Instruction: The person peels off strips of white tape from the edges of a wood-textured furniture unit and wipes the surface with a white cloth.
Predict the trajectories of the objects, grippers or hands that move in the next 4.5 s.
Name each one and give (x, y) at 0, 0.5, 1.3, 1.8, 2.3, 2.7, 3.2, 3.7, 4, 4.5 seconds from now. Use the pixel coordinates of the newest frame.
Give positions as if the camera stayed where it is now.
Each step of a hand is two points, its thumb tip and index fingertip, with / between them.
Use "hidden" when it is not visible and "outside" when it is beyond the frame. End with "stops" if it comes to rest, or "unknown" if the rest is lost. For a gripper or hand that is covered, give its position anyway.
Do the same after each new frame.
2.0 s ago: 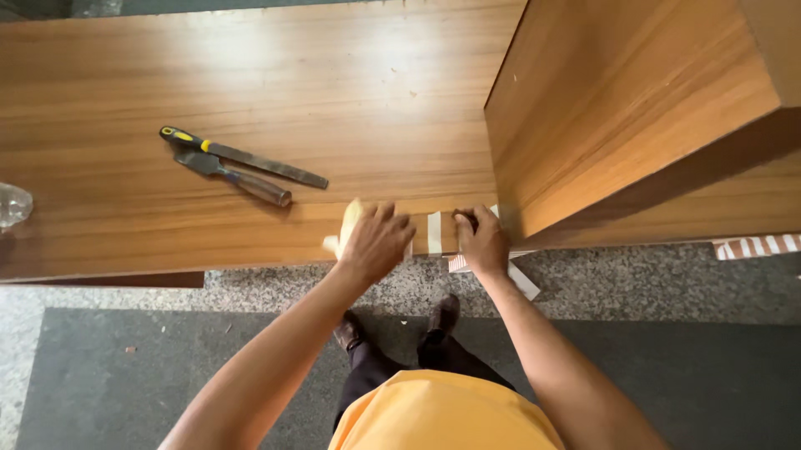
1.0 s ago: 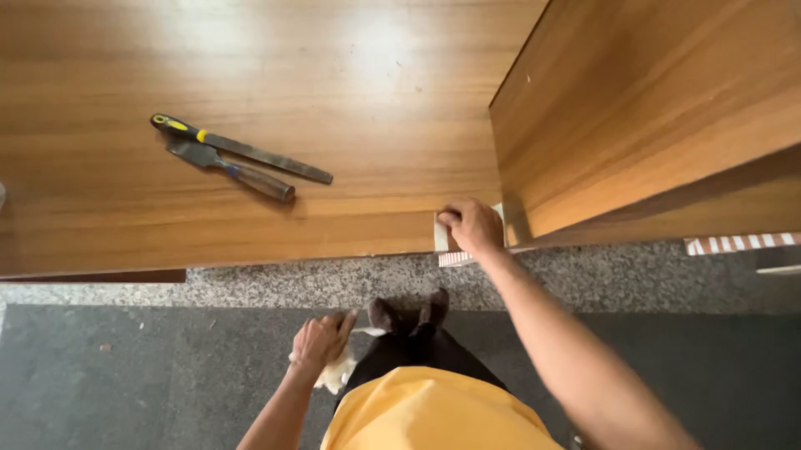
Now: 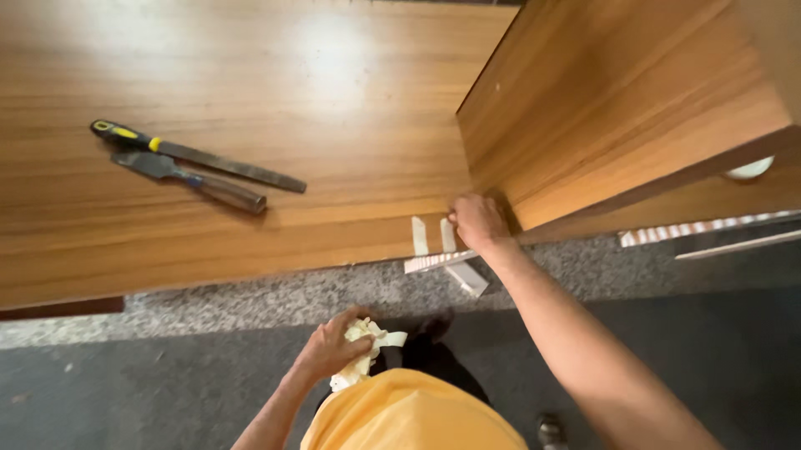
crumpled cream-white wad of tape: (358, 350) (359, 336) (339, 355) (338, 357) (310, 373) (319, 352) (423, 319) (453, 286) (455, 305) (434, 290)
short white tape strip: (479, 218) (479, 223) (478, 225) (475, 219) (480, 239) (480, 243) (479, 249) (478, 256) (474, 262) hidden
left hand: (372, 336)/(371, 306) (364, 321)/(357, 297) (343, 338)/(333, 316) (340, 347)/(327, 327) (312, 355)/(301, 333) (350, 341)/(338, 313) (420, 295)/(421, 280) (463, 262)/(468, 259) (463, 273)/(465, 271) (437, 262)/(429, 261)
right hand: (455, 205)/(457, 208) (470, 182)/(472, 184) (464, 184)/(469, 187) (467, 189)/(465, 190) (465, 193)/(459, 193) (457, 186)/(460, 190) (473, 221)/(475, 225) (484, 290)/(488, 281) (492, 304)/(489, 291) (455, 245)/(455, 233)

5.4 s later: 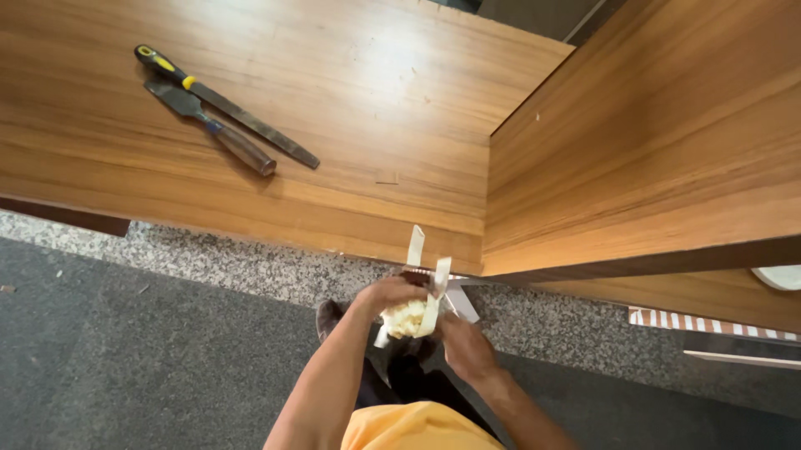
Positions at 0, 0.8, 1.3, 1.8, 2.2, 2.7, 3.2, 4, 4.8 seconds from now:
crumpled cream-white wad of tape: (405, 318) (379, 326) (377, 303) (302, 327) outside (390, 420) outside (464, 388) (430, 306)
left hand: (432, 294)/(429, 291) (388, 295)/(395, 287) (389, 276)/(387, 272) (269, 296)/(260, 282) outside (350, 385)/(356, 348) outside (445, 351)/(468, 349) (442, 305)/(434, 279)
right hand: (448, 334)/(438, 324) (415, 246)/(422, 244) (419, 351)/(418, 328) (392, 236)/(397, 217) (391, 220)/(392, 210) (399, 432)/(396, 408) outside/(487, 418) (486, 358)/(482, 354) (506, 241)/(509, 236)

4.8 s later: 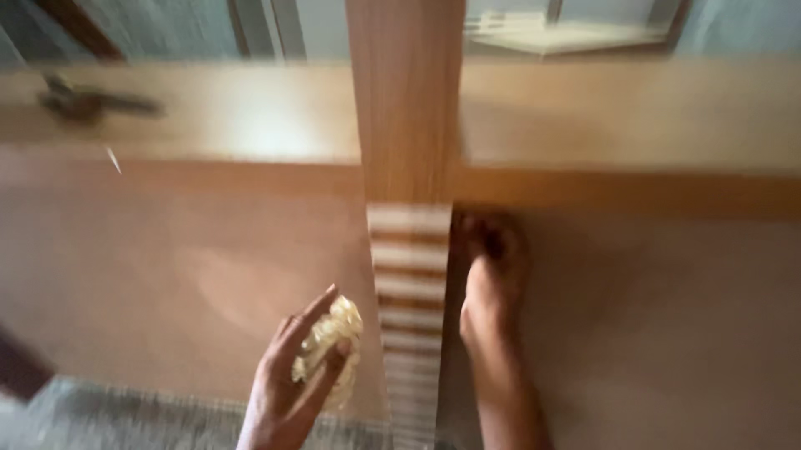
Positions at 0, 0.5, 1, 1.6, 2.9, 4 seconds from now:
crumpled cream-white wad of tape: (329, 347) (371, 301) (371, 302) (345, 231) (317, 261) (369, 178)
white tape strip: (409, 256) (409, 256) (409, 256) (409, 256) (409, 256) (431, 248)
left hand: (354, 338)/(339, 286) (394, 291)/(368, 240) (391, 297)/(370, 248) (389, 243)/(367, 217) (303, 230)/(313, 223) (421, 208)/(434, 193)
right hand: (476, 211)/(481, 204) (462, 196)/(467, 192) (465, 194)/(455, 184) (468, 195)/(463, 190) (452, 207)/(460, 218) (477, 226)/(482, 226)

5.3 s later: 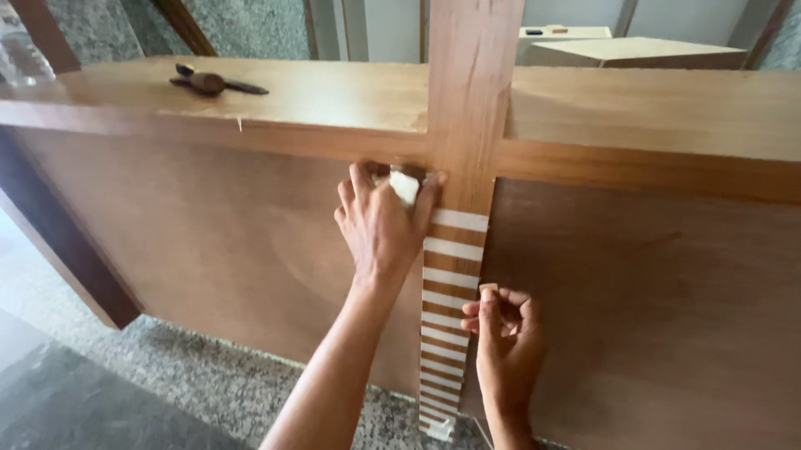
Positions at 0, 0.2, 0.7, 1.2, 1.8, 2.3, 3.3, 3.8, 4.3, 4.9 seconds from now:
crumpled cream-white wad of tape: (398, 185) (397, 189) (369, 202) (347, 291) (364, 298) (374, 289) (398, 270) (369, 314) (398, 308) (406, 293)
white tape strip: (429, 179) (430, 177) (412, 185) hidden hidden hidden hidden hidden hidden hidden
white tape strip: (458, 220) (458, 220) (458, 220) (458, 220) (458, 220) (465, 219) (404, 232) hidden hidden hidden
white tape strip: (453, 249) (453, 249) (453, 249) (453, 249) (453, 249) (453, 249) (453, 249) (453, 249) (456, 250) (412, 247)
left hand: (441, 183)/(407, 187) (422, 193)/(409, 190) (393, 194)/(376, 188) (320, 261)/(330, 260) (338, 257)/(360, 264) (386, 270)/(351, 231) (407, 215)/(417, 232) (360, 279)/(370, 263) (417, 293)/(398, 262) (396, 255)/(400, 251)
right hand: (490, 294)/(490, 292) (497, 289)/(497, 287) (528, 260)/(525, 258) (506, 229)/(507, 213) (500, 221)/(502, 209) (498, 217)/(496, 213) (503, 258)/(511, 247) (499, 249)/(498, 222) (500, 280)/(503, 274) (492, 299)/(492, 283)

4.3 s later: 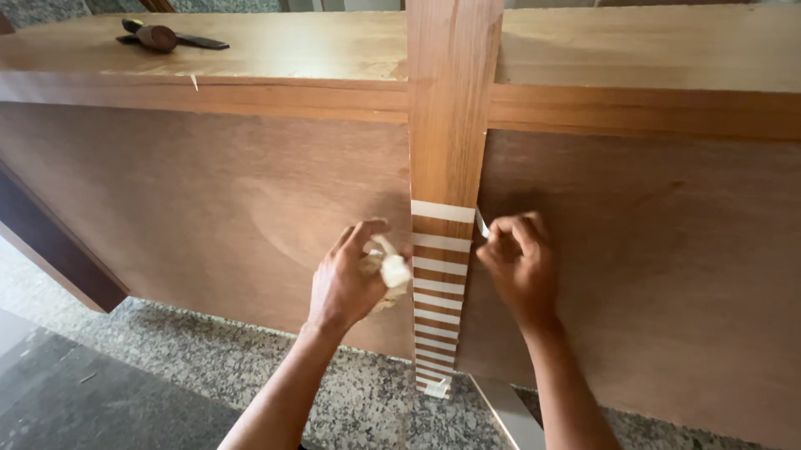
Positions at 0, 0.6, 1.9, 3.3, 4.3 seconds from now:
crumpled cream-white wad of tape: (387, 275) (394, 259) (404, 290) (397, 328) (420, 290)
white tape strip: (444, 211) (397, 209) hidden hidden hidden
white tape strip: (441, 266) (441, 266) (441, 266) (441, 266) (400, 286)
left hand: (405, 258)/(384, 227) (382, 219)/(386, 215) (404, 278)/(397, 220) (411, 292)/(405, 257) (414, 286)/(406, 249)
right hand: (492, 241)/(495, 234) (485, 260)/(484, 244) (476, 261)/(479, 258) (482, 253)/(484, 241) (399, 321)/(405, 319)

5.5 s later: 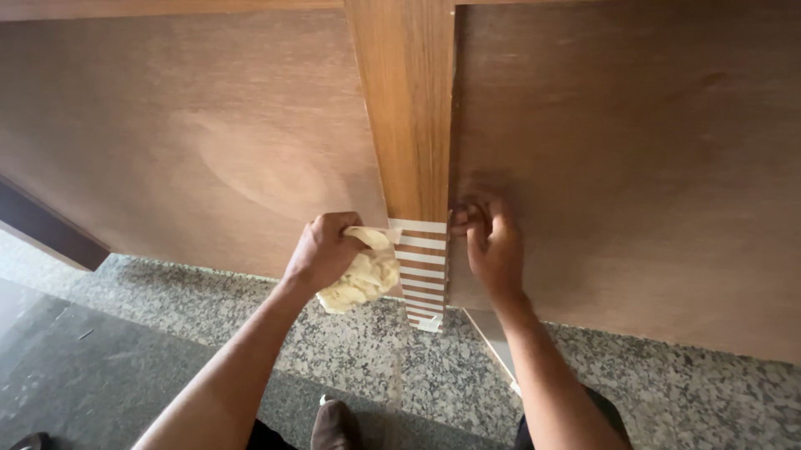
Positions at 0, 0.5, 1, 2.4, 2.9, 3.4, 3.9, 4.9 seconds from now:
crumpled cream-white wad of tape: (362, 275) (393, 300) (392, 270) (393, 275) (367, 310) (395, 311) (380, 280) (420, 336)
white tape strip: (418, 226) (402, 269) (372, 213) hidden hidden hidden hidden hidden
white tape strip: (422, 243) (422, 243) (422, 243) (377, 224) hidden hidden hidden hidden
white tape strip: (422, 257) (422, 257) (422, 257) (422, 257) (422, 257) (423, 248) (382, 247) hidden
left hand: (357, 241)/(365, 228) (405, 253)/(386, 198) (366, 228)/(380, 221) (367, 240)/(376, 227) (332, 278)/(346, 273) (379, 295)/(378, 269) (364, 277)/(365, 260) (395, 347)/(391, 315)
right hand: (474, 213)/(470, 197) (409, 278)/(409, 277) (468, 226)/(467, 223) (480, 252)/(477, 235) (469, 250)/(467, 241) (467, 258)/(464, 261) (439, 311)/(436, 300) (458, 328)/(445, 306)

